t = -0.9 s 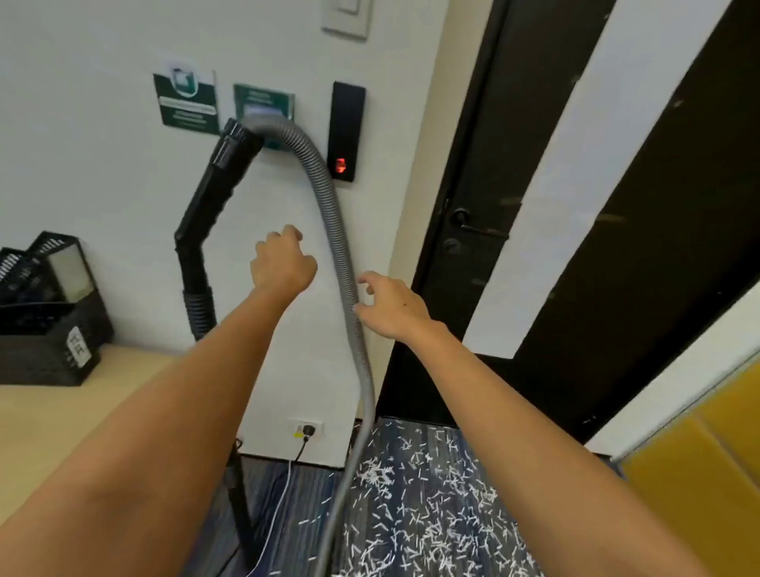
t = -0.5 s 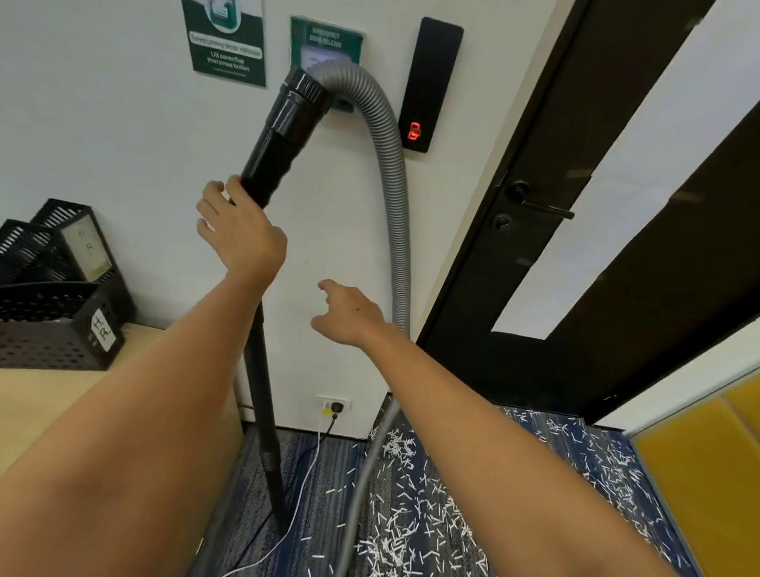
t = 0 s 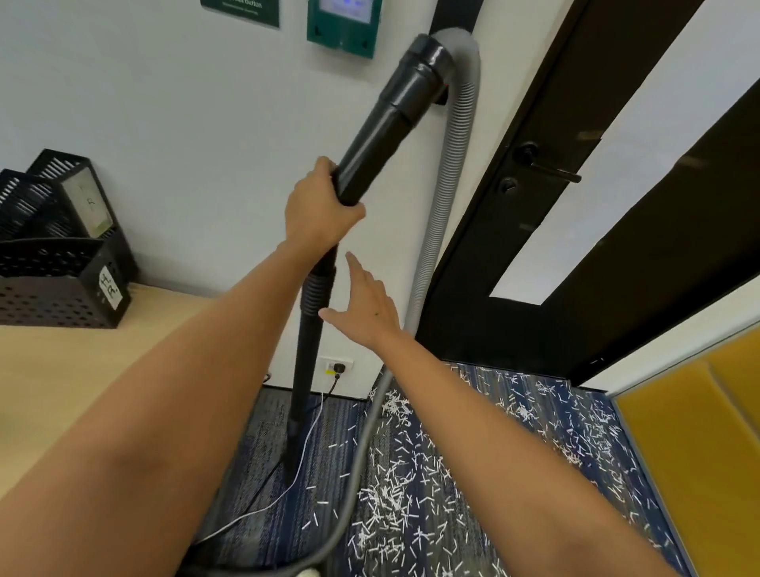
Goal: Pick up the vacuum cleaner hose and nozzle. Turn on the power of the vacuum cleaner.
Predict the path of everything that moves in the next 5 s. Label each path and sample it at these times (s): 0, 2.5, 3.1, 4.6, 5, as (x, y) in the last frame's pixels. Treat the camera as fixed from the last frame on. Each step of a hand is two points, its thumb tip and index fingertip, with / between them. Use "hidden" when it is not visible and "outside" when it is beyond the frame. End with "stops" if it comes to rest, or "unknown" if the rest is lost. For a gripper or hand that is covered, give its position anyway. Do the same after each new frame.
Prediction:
black vacuum wand with grey hose: (318, 285) outside outside outside outside
left hand: (361, 204)/(339, 176) outside outside outside outside
right hand: (319, 308)/(349, 250) outside outside outside outside

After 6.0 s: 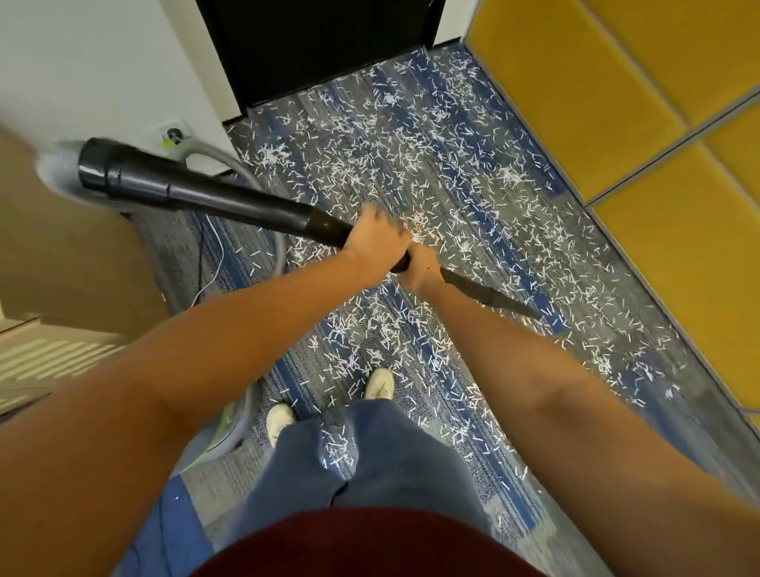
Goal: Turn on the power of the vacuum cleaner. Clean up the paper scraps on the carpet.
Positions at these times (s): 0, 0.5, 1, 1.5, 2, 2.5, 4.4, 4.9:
black vacuum wand with grey hose: (338, 234) (407, 275) (428, 253) (383, 301) (322, 330) (270, 237) outside outside
left hand: (374, 255)/(396, 223) (385, 290)/(386, 272) (413, 295)/(411, 277) (401, 295)/(390, 267) (335, 311)/(331, 302) (314, 225)/(317, 220) outside (662, 24)/outside
right hand: (397, 265)/(392, 257) (428, 273)/(433, 240) (405, 251)/(421, 254) (383, 244)/(407, 235) (324, 272)/(341, 261) (334, 246)/(330, 216) unknown

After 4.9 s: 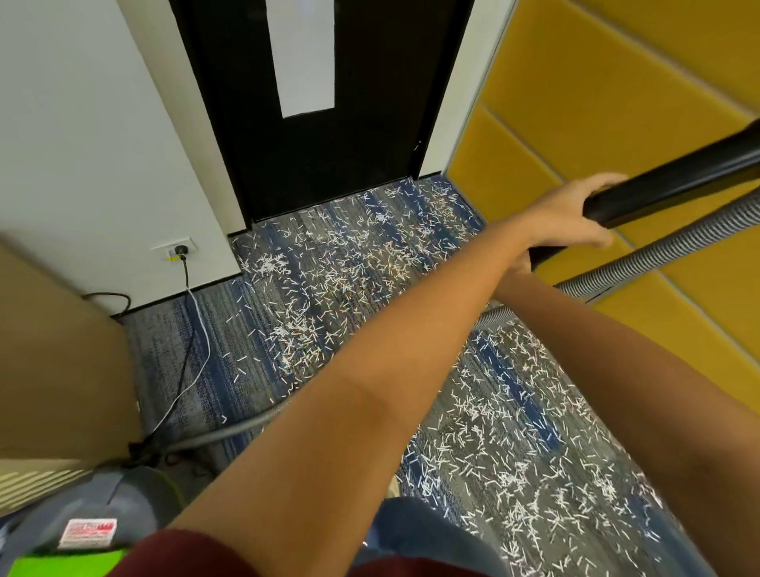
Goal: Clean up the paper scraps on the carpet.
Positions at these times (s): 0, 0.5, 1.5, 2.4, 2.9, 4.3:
black vacuum wand with grey hose: (606, 208) (607, 279) (489, 388) (363, 387) (381, 393) (417, 390)
left hand: (591, 242)/(610, 186) (505, 321)/(499, 291) (471, 401)/(474, 372) (358, 395)/(356, 376) (374, 395)/(371, 384) (412, 391)/(402, 385)

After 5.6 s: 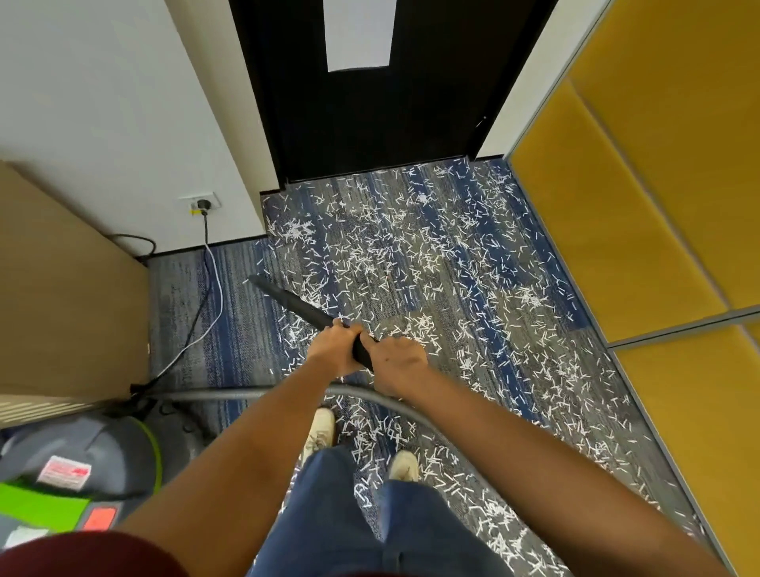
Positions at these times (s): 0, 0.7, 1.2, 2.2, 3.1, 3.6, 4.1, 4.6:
black vacuum wand with grey hose: (361, 351) (334, 326) (325, 312) (319, 282) (315, 310) (328, 330) (338, 338) (341, 348)
left hand: (365, 357)/(364, 336) (331, 329)/(338, 316) (325, 318)/(332, 298) (323, 297)/(331, 274) (315, 313)/(327, 296) (327, 338)/(343, 316) (337, 341)/(350, 322) (343, 352)/(355, 332)
right hand: (383, 375)/(366, 327) (350, 345)/(339, 299) (338, 326)/(326, 283) (324, 310)/(322, 266) (324, 338)/(321, 290) (336, 360)/(342, 324) (346, 379)/(355, 314) (361, 370)/(360, 334)

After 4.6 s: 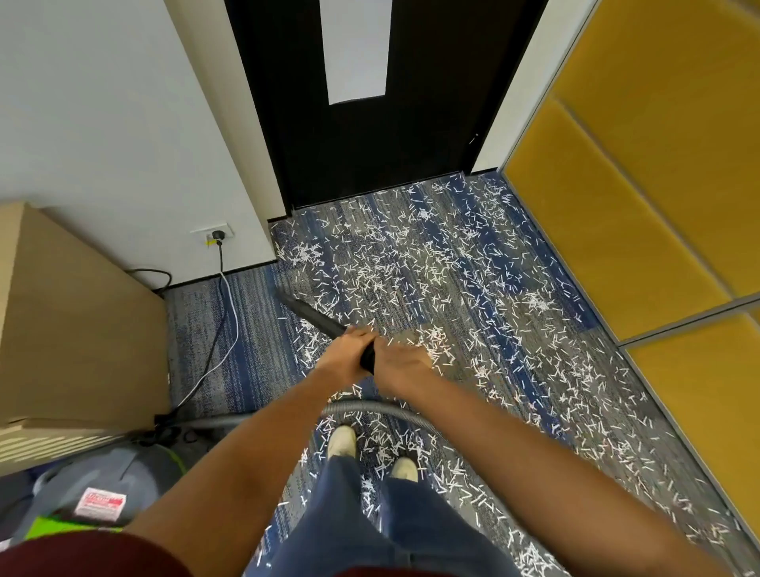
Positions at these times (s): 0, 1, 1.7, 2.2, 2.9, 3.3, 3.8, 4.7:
black vacuum wand with grey hose: (368, 357) (408, 399) (458, 403) (438, 402) (406, 321) (408, 299) (405, 271) (352, 252)
left hand: (369, 361)/(378, 341) (410, 398)/(413, 378) (454, 404)/(457, 383) (438, 403)/(444, 379) (398, 328)/(410, 311) (400, 306)/(411, 296) (398, 273)/(409, 263) (353, 258)/(362, 248)
right hand: (391, 375)/(386, 342) (438, 422)/(425, 379) (488, 436)/(475, 380) (473, 428)/(462, 385) (425, 344)/(409, 300) (431, 309)/(403, 272) (428, 274)/(399, 244) (370, 256)/(351, 230)

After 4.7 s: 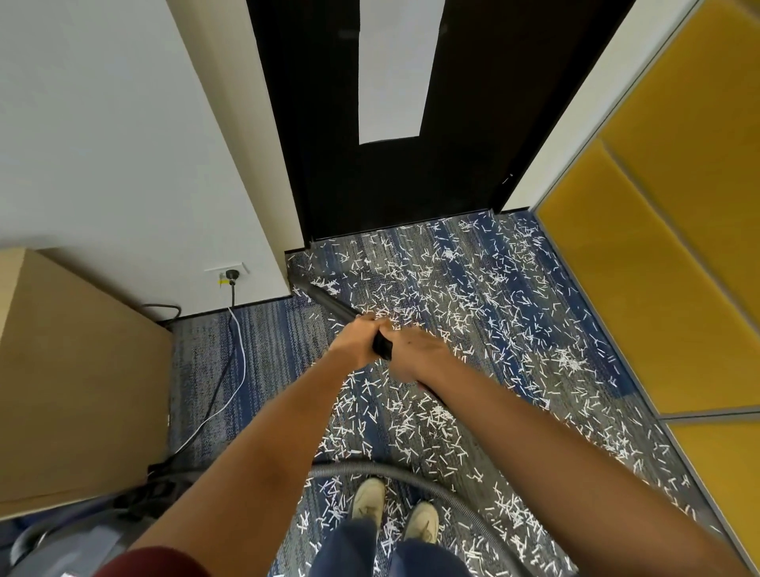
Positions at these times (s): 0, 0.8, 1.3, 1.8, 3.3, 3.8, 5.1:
black vacuum wand with grey hose: (381, 345) (423, 395) (438, 422) (446, 397) (368, 269) (364, 262) (386, 248)
left hand: (380, 347)/(391, 333) (418, 396)/(426, 379) (430, 418)/(435, 396) (437, 393)/(446, 377) (372, 272)/(371, 263) (364, 268)/(373, 259) (383, 257)/(392, 252)
right hand: (404, 363)/(383, 323) (449, 429)/(424, 374) (473, 447)/(436, 399) (464, 431)/(446, 376) (380, 270)/(362, 246) (380, 265)/(361, 232) (401, 254)/(387, 222)

